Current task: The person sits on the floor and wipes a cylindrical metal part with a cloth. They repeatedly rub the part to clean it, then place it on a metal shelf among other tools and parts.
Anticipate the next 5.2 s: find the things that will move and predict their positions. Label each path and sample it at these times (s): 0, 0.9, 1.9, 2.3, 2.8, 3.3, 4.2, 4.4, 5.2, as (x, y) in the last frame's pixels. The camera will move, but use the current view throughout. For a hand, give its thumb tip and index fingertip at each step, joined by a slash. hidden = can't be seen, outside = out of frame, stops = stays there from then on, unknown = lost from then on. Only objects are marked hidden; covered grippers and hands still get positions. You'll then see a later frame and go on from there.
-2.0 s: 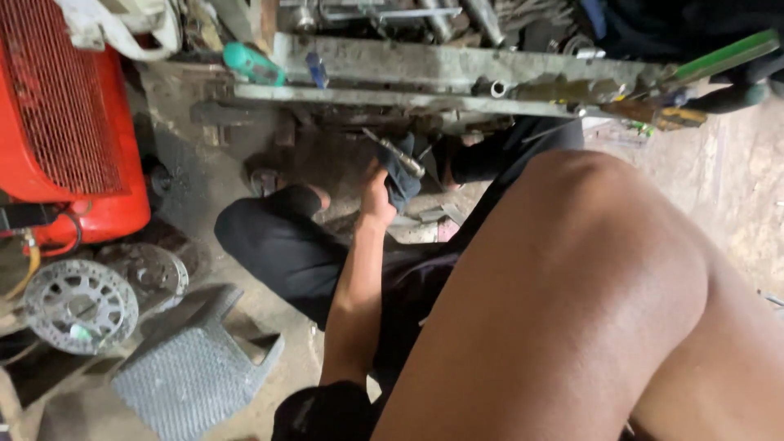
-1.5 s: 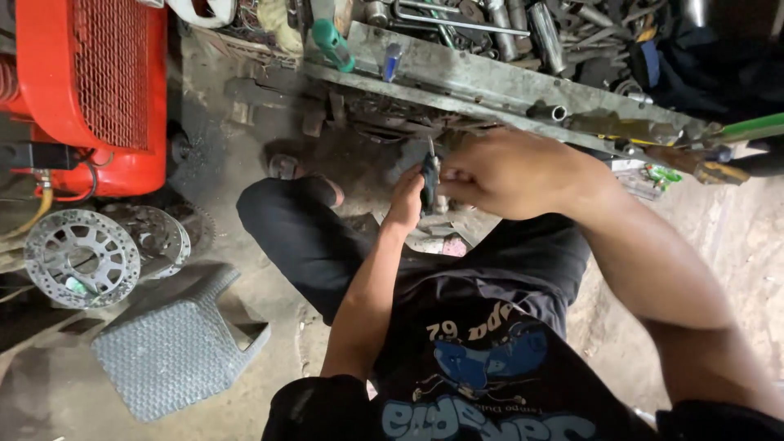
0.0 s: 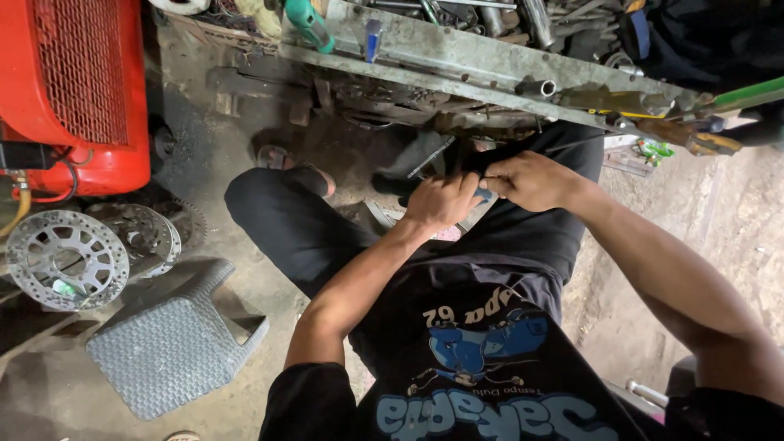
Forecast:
cylindrical metal part: (483, 186) (481, 192) (461, 168) (461, 178) (472, 168) (458, 189) (440, 171) (435, 165) (428, 182)
dark blue-grey cloth: (483, 195) (470, 200) (443, 186) (452, 195) (451, 182) (372, 180) (417, 159) stops
left hand: (481, 200)/(469, 187) (474, 191)/(476, 194) (448, 176)/(451, 173) (451, 180)/(457, 180) (452, 170)/(456, 167) (451, 173)/(438, 183) (401, 142)/(419, 142) (397, 139)/(418, 141) (417, 153)/(425, 156)
right hand: (485, 186)/(494, 188) (486, 195)/(495, 193) (470, 168)/(470, 164) (472, 172)/(470, 165) (489, 157)/(488, 150) (478, 190)/(476, 189) (467, 179)/(461, 183) (463, 177)/(457, 185) (457, 188)/(453, 196)

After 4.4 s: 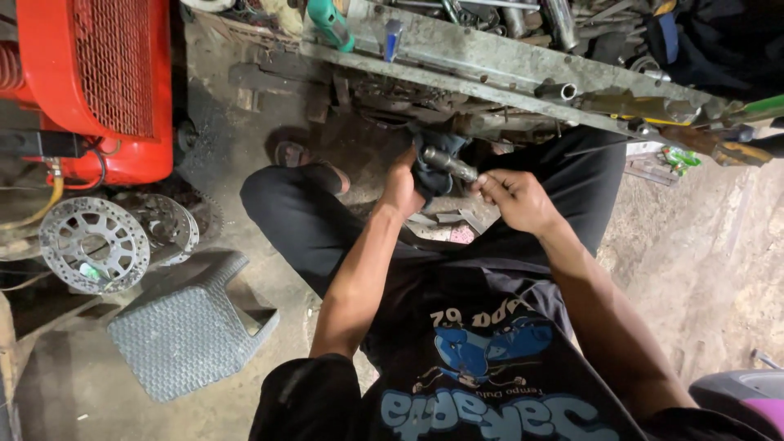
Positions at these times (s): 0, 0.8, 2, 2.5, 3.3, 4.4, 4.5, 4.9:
cylindrical metal part: (453, 167) (446, 184) (459, 168) (462, 170) (442, 158) (459, 131) (465, 123) (462, 139)
dark blue-grey cloth: (432, 165) (435, 166) (427, 145) (416, 147) (445, 174) (442, 200) (442, 185) (416, 177)
left hand: (417, 141)/(437, 143) (436, 155)/(444, 158) (421, 150)/(425, 132) (399, 141)/(410, 125) (436, 149)/(439, 135) (447, 183)/(456, 172) (444, 172)/(455, 159) (411, 151)/(434, 152)
right hand: (482, 180)/(475, 187) (475, 190)/(471, 199) (482, 183)/(480, 181) (489, 188)/(482, 191) (470, 173)/(465, 173) (486, 156)/(486, 150) (490, 153)/(492, 146) (486, 162)/(482, 164)

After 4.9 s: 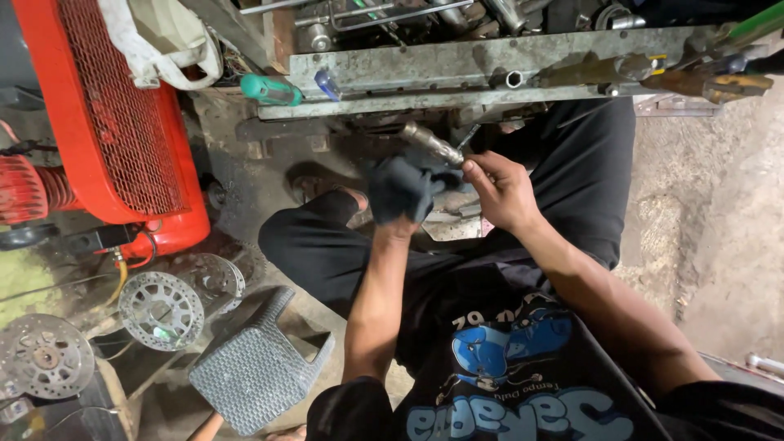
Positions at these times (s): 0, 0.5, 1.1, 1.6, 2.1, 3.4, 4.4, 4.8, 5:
cylindrical metal part: (436, 146) (429, 154) (420, 148) (432, 151) (441, 150) (438, 152) (428, 150) (421, 155) (428, 155)
dark blue-grey cloth: (404, 190) (440, 181) (433, 170) (440, 174) (442, 180) (451, 183) (449, 182) (436, 179) (439, 177)
left hand: (395, 166)/(416, 163) (446, 172)/(447, 162) (429, 168)/(435, 171) (453, 178)/(449, 170) (447, 185)/(448, 171) (461, 191)/(460, 174) (448, 195)/(452, 176) (435, 175)/(439, 169) (440, 177)/(445, 171)
right hand: (465, 164)/(463, 166) (460, 174)/(463, 175) (458, 176)/(449, 190) (462, 185)/(464, 192) (464, 192)/(460, 204) (480, 189)/(470, 205) (468, 200)/(464, 214) (460, 202)/(462, 196) (461, 197)/(459, 208)

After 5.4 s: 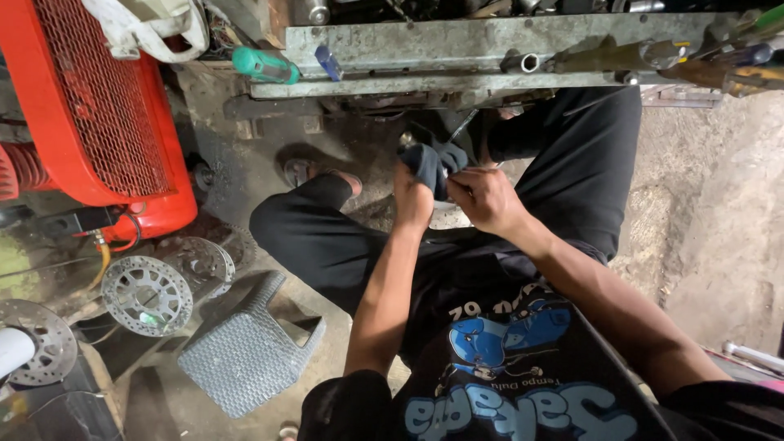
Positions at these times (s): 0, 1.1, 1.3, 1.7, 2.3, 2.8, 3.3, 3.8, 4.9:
cylindrical metal part: (429, 163) (448, 185) (445, 182) (448, 153) (446, 164) (440, 182) (443, 176) (442, 181) (441, 166)
dark blue-grey cloth: (432, 165) (402, 157) (416, 147) (430, 133) (419, 143) (429, 149) (425, 143) stops
left hand: (429, 154)/(432, 174) (415, 136)/(423, 133) (406, 134)/(418, 127) (406, 140)/(424, 134) (404, 133)/(429, 120) (411, 130)/(429, 140) (409, 122)/(427, 128) (407, 127)/(432, 114) (423, 139)/(434, 139)
right hand: (448, 189)/(450, 188) (447, 196)/(452, 199) (447, 198)/(452, 199) (463, 182)/(461, 182) (462, 185)/(463, 181) (455, 197)/(455, 191) (458, 189)/(458, 189) (465, 187)/(459, 203) (457, 183)/(454, 190)

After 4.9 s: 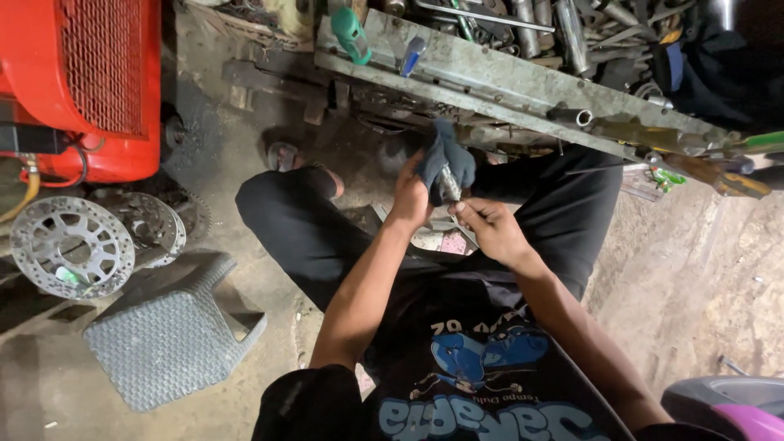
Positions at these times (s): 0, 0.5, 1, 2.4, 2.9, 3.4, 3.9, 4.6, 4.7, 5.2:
cylindrical metal part: (450, 186) (444, 191) (439, 194) (439, 164) (448, 167) (435, 155) (431, 160) (433, 165) (435, 168) (427, 172)
dark blue-grey cloth: (445, 160) (449, 155) (431, 165) (444, 168) (459, 193) (449, 188) (449, 196) (445, 197) (448, 198) (432, 189)
left hand: (441, 157)/(453, 159) (434, 153)/(443, 134) (419, 164)/(428, 161) (442, 180)/(445, 180) (432, 187)/(446, 186) (442, 194)/(446, 191) (450, 196)/(438, 174) (442, 202)/(423, 165) (441, 205)/(424, 164) (422, 196)/(406, 162)
right hand: (460, 206)/(453, 213) (458, 206)/(443, 218) (450, 223)/(450, 223) (452, 202)/(440, 210) (460, 200)/(448, 208) (453, 208)/(445, 218) (455, 208)/(445, 214) (454, 215)/(444, 218) (452, 215)/(440, 219) (458, 227)/(452, 223)

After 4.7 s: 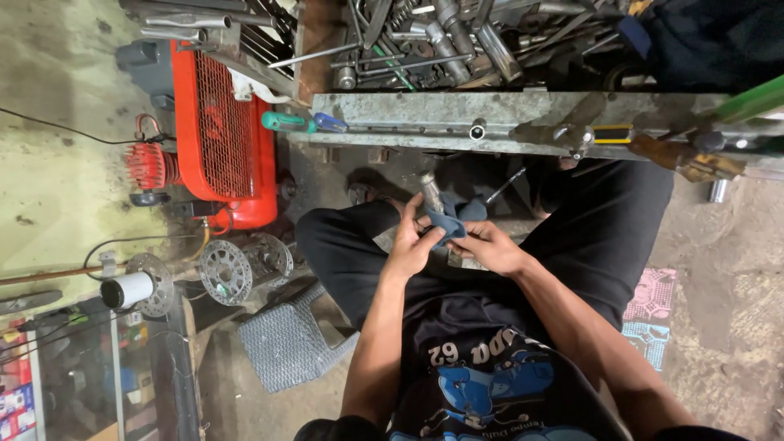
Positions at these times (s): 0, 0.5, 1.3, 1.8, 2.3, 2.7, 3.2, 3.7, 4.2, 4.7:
cylindrical metal part: (432, 196) (418, 201) (414, 205) (414, 203) (414, 203) (437, 235) (431, 240) (429, 223) (431, 217) (422, 216)
dark blue-grey cloth: (450, 222) (434, 215) (435, 204) (439, 208) (433, 206) (421, 205) (441, 216) (415, 191) (415, 186) (426, 183)
left hand: (440, 229)/(424, 194) (423, 222)/(407, 194) (417, 217)/(406, 185) (421, 211)/(405, 185) (421, 216)/(405, 183) (411, 204)/(399, 181) (398, 191)/(409, 191) (371, 191)/(401, 175) (400, 197)/(406, 171) (382, 201)/(381, 172)
right hand: (455, 237)/(446, 241) (445, 248)/(445, 245) (443, 241)/(440, 253) (440, 236)/(442, 234) (444, 237)/(442, 245) (441, 241)/(444, 234) (432, 250)/(433, 242) (441, 236)/(439, 232) stops

